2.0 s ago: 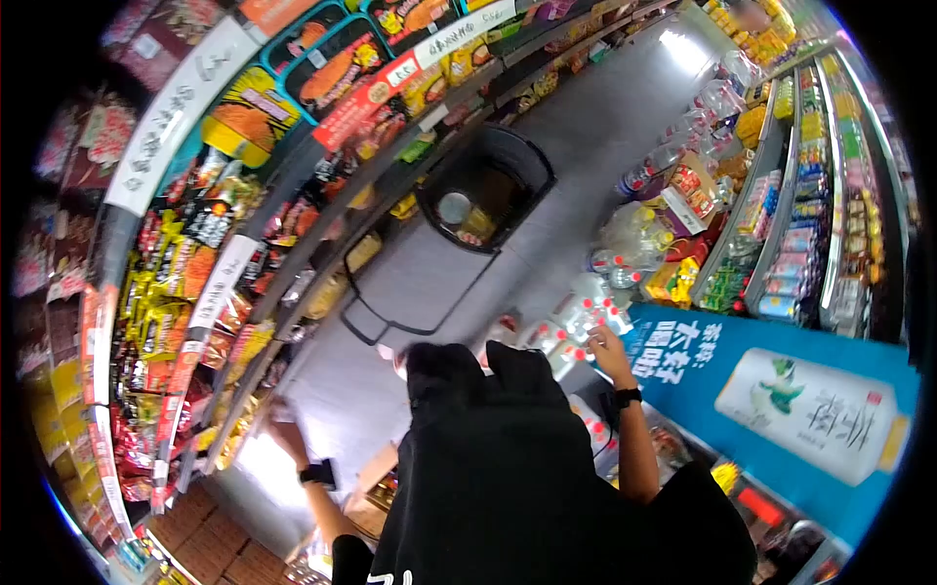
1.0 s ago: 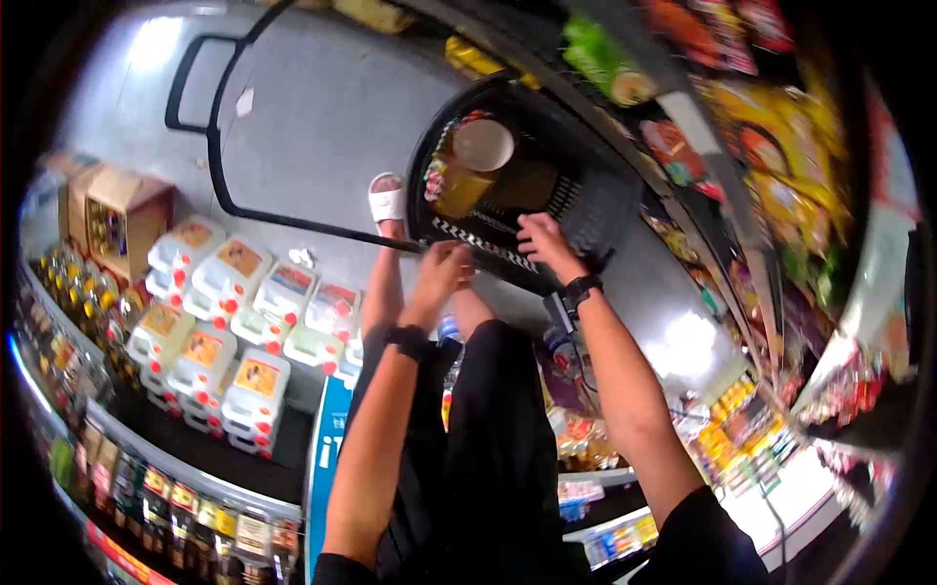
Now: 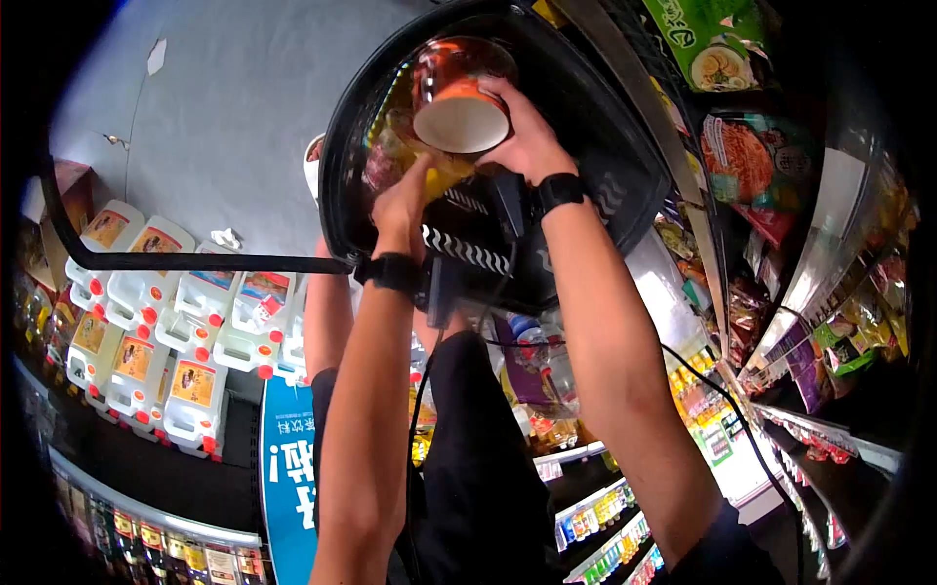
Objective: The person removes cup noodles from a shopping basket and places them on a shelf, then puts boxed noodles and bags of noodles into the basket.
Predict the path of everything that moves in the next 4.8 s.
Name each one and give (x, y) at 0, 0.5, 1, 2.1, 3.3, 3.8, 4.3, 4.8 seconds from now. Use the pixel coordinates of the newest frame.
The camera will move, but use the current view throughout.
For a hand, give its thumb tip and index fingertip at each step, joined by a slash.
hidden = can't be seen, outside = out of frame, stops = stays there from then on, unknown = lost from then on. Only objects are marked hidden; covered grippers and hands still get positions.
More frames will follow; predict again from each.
orange cup noodles: (461, 99) (561, 218) outside hidden hidden hidden hidden hidden
yellow cup noodles: (425, 161) (418, 212) outside hidden hidden hidden hidden hidden
left hand: (430, 156)/(416, 176) (458, 272)/(364, 201) unknown
right hand: (487, 83)/(471, 87) (574, 258)/(559, 213) outside/(560, 517) unknown

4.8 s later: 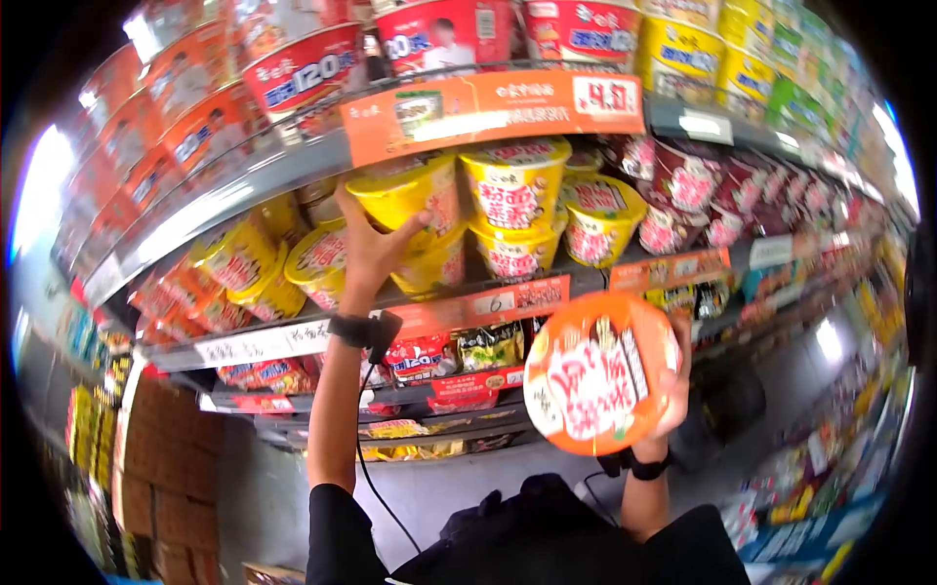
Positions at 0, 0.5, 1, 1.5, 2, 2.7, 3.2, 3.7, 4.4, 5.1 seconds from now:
orange cup noodles: (602, 373) (613, 426) (635, 472) (680, 488) (747, 413) (797, 380) (834, 370) (815, 373) (802, 444) (767, 485)
left hand: (425, 214)/(355, 172) (515, 527)/(523, 397) (598, 538)/(606, 413) (680, 566)/(664, 538) (767, 486)/(786, 468) (827, 391)/(835, 356) (847, 381)/(856, 340) (829, 386)/(836, 353) (800, 454)/(812, 461) (770, 502)/(788, 516)
right hand: (670, 373)/(657, 319) (672, 483)/(674, 439) (621, 574)/(729, 496) (740, 511)/(744, 464) (800, 443)/(775, 395) (835, 392)/(810, 371) (866, 377)/(856, 362) (845, 357)/(829, 350) (890, 371)/(892, 355) unknown

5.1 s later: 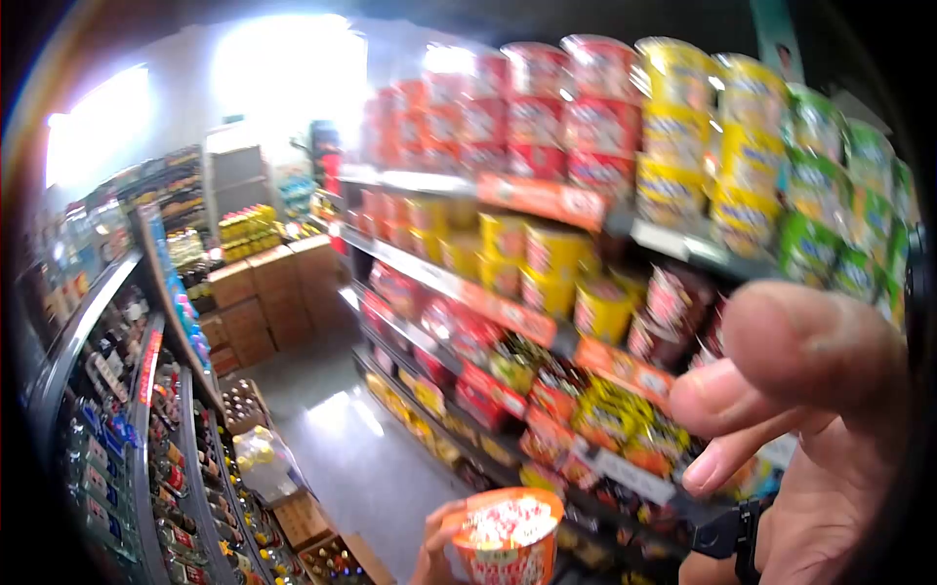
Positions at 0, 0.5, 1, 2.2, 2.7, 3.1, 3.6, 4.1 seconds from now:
orange cup noodles: (508, 538) (322, 446) (322, 342) (346, 196) (358, 197) (383, 201) hidden hidden
left hand: (497, 573)/(456, 508) (336, 488)/(279, 449) (327, 369)/(296, 340) (346, 211)/(333, 194) (360, 207)/(350, 189) (345, 290)/(346, 290) (338, 404)/(339, 403) (396, 456)/(396, 455)
right hand: (719, 472)/(742, 386) (342, 263)/(334, 198) (342, 355)/(354, 331) (334, 296)/(346, 299) (314, 299)/(324, 298) (315, 338)/(323, 337) (310, 432)/(316, 437) (375, 549)/(378, 555)

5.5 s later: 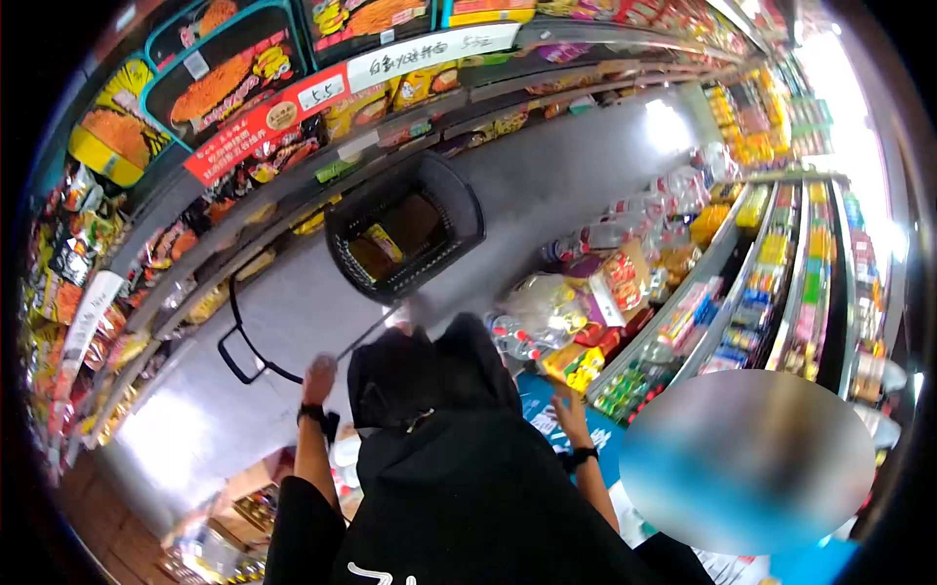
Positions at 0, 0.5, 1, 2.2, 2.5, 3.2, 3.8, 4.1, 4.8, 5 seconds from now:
teal noodle box with black lid: hidden hidden hidden (379, 228) (388, 226) (388, 230) (405, 228) (396, 227) (415, 241) (480, 292)
teal noodle box with yellow lid: (376, 249) (376, 249) (369, 253) (340, 238) (343, 240) (343, 240) (353, 242) (362, 237) (388, 268) (437, 264)
left hand: (332, 369)/(329, 366) (391, 295)/(379, 292) (385, 288)/(383, 285) (376, 291)/(378, 285) (389, 296)/(391, 293) (384, 271)/(382, 268) (373, 245)/(366, 251) (375, 252)/(360, 254) (430, 289)/(396, 287) (483, 322)/(447, 303)
right hand: (549, 398)/(554, 390) (458, 229)/(454, 227) (397, 251)/(395, 229) (387, 237)/(396, 226) (384, 237)/(389, 233) (403, 233)/(408, 230) (415, 238)/(415, 231) (395, 231)/(404, 226) (444, 273)/(439, 231) (529, 297)/(507, 243)

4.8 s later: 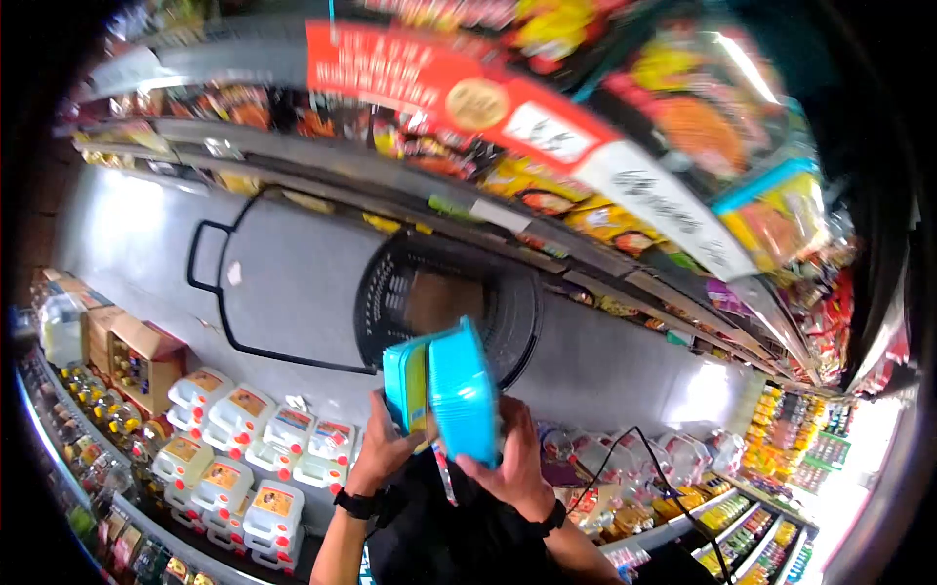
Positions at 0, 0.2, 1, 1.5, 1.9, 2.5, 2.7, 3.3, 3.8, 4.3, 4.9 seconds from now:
teal noodle box with black lid: (463, 392) (475, 505) outside outside outside (148, 562) (100, 373) hidden outside outside outside
teal noodle box with yellow lid: (408, 385) (470, 485) outside hidden hidden hidden hidden hidden hidden hidden hidden
left hand: (426, 431)/(398, 392) (448, 522)/(431, 470) outside outside unknown
right hand: (459, 454)/(496, 405) (518, 563)/(556, 514) outside unknown

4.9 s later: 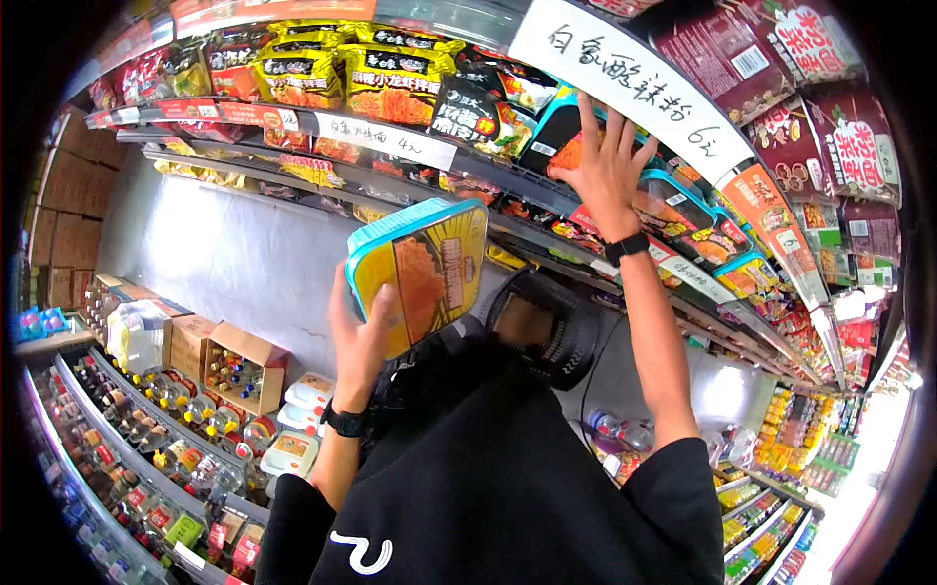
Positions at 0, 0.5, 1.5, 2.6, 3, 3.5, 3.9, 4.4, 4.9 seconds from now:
teal noodle box with yellow lid: (419, 276) (463, 248) (651, 256) (628, 249) (602, 227) (582, 219) (585, 219) (574, 214) hidden
teal noodle box with yellow lid: hidden hidden hidden hidden (548, 75) (510, 35) (519, 37) (476, 85) (527, 189)
left hand: (387, 286)/(362, 260) (417, 246)/(406, 229) (653, 268)/(647, 212) (626, 262)/(614, 191) (598, 237)/(559, 161) (585, 251)/(555, 179) (577, 253)/(551, 184) (558, 247)/(547, 186) (587, 240)/(584, 195)
right hand: (556, 174)/(585, 98) (575, 216)/(624, 160) (705, 235)/(678, 221) (677, 229)/(668, 221) (610, 157)/(621, 113) (558, 41)/(605, 21) (590, 49)/(612, 34) (583, 88)/(617, 77) (625, 236)/(647, 214)

